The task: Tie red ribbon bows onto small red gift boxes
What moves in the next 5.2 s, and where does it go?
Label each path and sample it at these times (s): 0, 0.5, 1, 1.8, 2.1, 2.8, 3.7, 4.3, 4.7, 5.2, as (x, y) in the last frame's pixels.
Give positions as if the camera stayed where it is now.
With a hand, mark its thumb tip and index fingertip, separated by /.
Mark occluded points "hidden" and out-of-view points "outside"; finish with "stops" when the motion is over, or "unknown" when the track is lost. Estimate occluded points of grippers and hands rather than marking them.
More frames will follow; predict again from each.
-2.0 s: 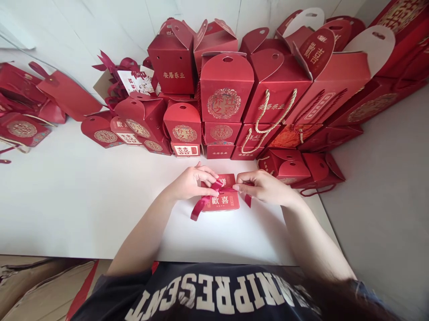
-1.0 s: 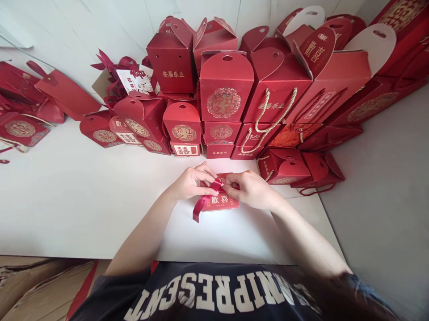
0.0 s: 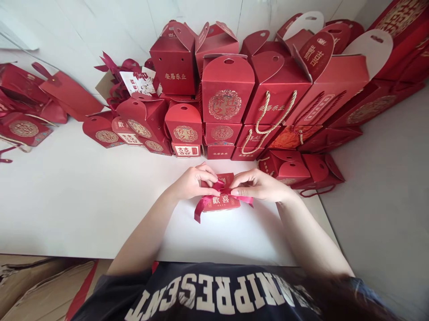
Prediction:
left hand: (220, 196)/(219, 189) (221, 196)/(222, 189) (221, 190)/(221, 187) (220, 189)/(212, 188) (219, 191)/(208, 188) (217, 190)/(210, 188) (217, 191)/(218, 189) (214, 189)/(217, 193) (215, 192)/(217, 200) (215, 193)/(217, 202)
right hand: (231, 194)/(229, 195) (227, 191)/(215, 188) (225, 191)/(218, 181) (222, 187)/(221, 187) (221, 191)/(220, 188) (223, 191)/(221, 194) (224, 192)/(223, 190) (226, 189)/(225, 190) (223, 188)/(222, 189) (223, 191)/(219, 188)

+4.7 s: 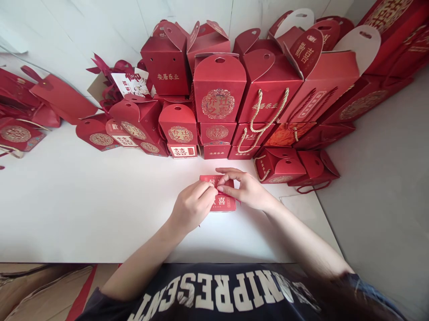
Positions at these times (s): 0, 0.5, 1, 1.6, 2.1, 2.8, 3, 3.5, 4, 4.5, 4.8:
left hand: (211, 192)/(214, 200) (212, 193)/(214, 202) (211, 190)/(211, 198) (207, 192)/(210, 187) (208, 187)/(207, 191) (204, 193)/(201, 198) (202, 193)/(198, 200) (206, 187)/(202, 178) (203, 190)/(202, 180) (201, 193)/(203, 194) (209, 194)/(205, 196)
right hand: (220, 188)/(219, 189) (220, 190)/(216, 188) (220, 178)/(219, 184) (217, 188)/(221, 191) (218, 189)/(221, 192) (230, 187)/(233, 190) (232, 184)/(235, 189) (233, 178)/(234, 176) (216, 195)/(216, 185) (233, 209)/(225, 212) (240, 189)/(230, 193)

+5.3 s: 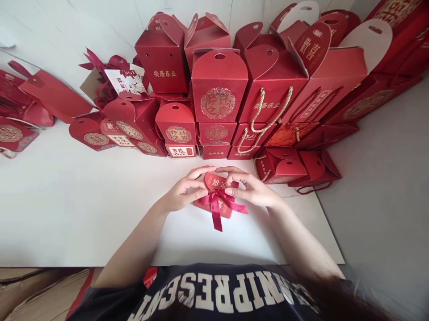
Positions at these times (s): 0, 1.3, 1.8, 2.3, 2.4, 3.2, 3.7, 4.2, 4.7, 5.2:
left hand: (208, 194)/(206, 202) (199, 191)/(205, 191) (205, 184)/(199, 195) (209, 190)/(200, 202) (207, 187)/(202, 202) (205, 191)/(204, 203) (202, 196)/(198, 204) (207, 193)/(202, 199) stops
right hand: (226, 193)/(232, 194) (227, 201)/(230, 199) (231, 194)/(236, 195) (228, 201)/(224, 192) (226, 196)/(224, 193) (226, 198)/(227, 200) (227, 195)/(228, 199) (230, 190)/(226, 204) (229, 192)/(227, 208) (227, 211)/(218, 208)

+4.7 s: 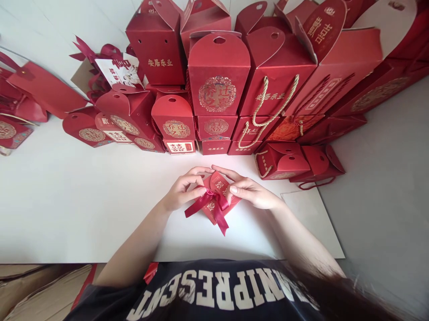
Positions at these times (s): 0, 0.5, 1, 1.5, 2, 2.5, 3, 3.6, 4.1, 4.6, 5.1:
small red gift box: (217, 197) (215, 197) (213, 197) (214, 198) (213, 195) (213, 188) (216, 183) (218, 187) (218, 190) (213, 186) (219, 191)
red satin ribbon: (214, 195) (212, 196) (206, 196) (213, 198) (213, 194) (212, 188) (215, 181) (214, 186) (214, 189) (212, 184) (215, 190)
left hand: (206, 190)/(201, 197) (205, 188)/(201, 195) (206, 191)/(200, 195) (209, 202)/(198, 197) (201, 184)/(193, 194) (202, 180)/(193, 190) (201, 182)/(194, 190) (206, 185)/(198, 194) (207, 185)/(192, 195) (201, 179)/(190, 191) (207, 187)/(199, 196)
right hand: (229, 189)/(227, 205) (226, 208)/(218, 206) (219, 207)/(209, 199) (225, 193)/(232, 203) (225, 186)/(231, 197) (221, 178)/(225, 189) (229, 173)/(227, 175) (228, 182)/(237, 193) (228, 184)/(244, 195) (238, 181)/(251, 192) (232, 173)/(226, 172)

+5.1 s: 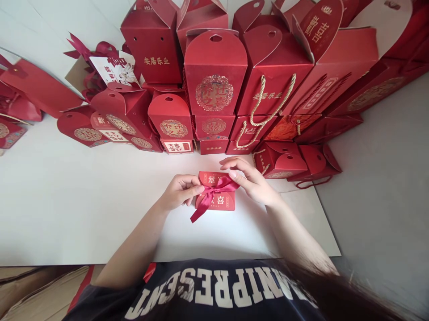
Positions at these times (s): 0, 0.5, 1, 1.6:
small red gift box: (217, 191) (215, 194) (215, 191) (207, 179)
red satin ribbon: (213, 190) (211, 193) (212, 191) (205, 178)
left hand: (204, 187)/(197, 196) (202, 186)/(192, 196) (204, 187)/(193, 197) (201, 175)/(190, 185)
right hand: (230, 172)/(224, 172) (224, 184)/(231, 194) (226, 180)/(227, 190) (210, 201)/(195, 197)

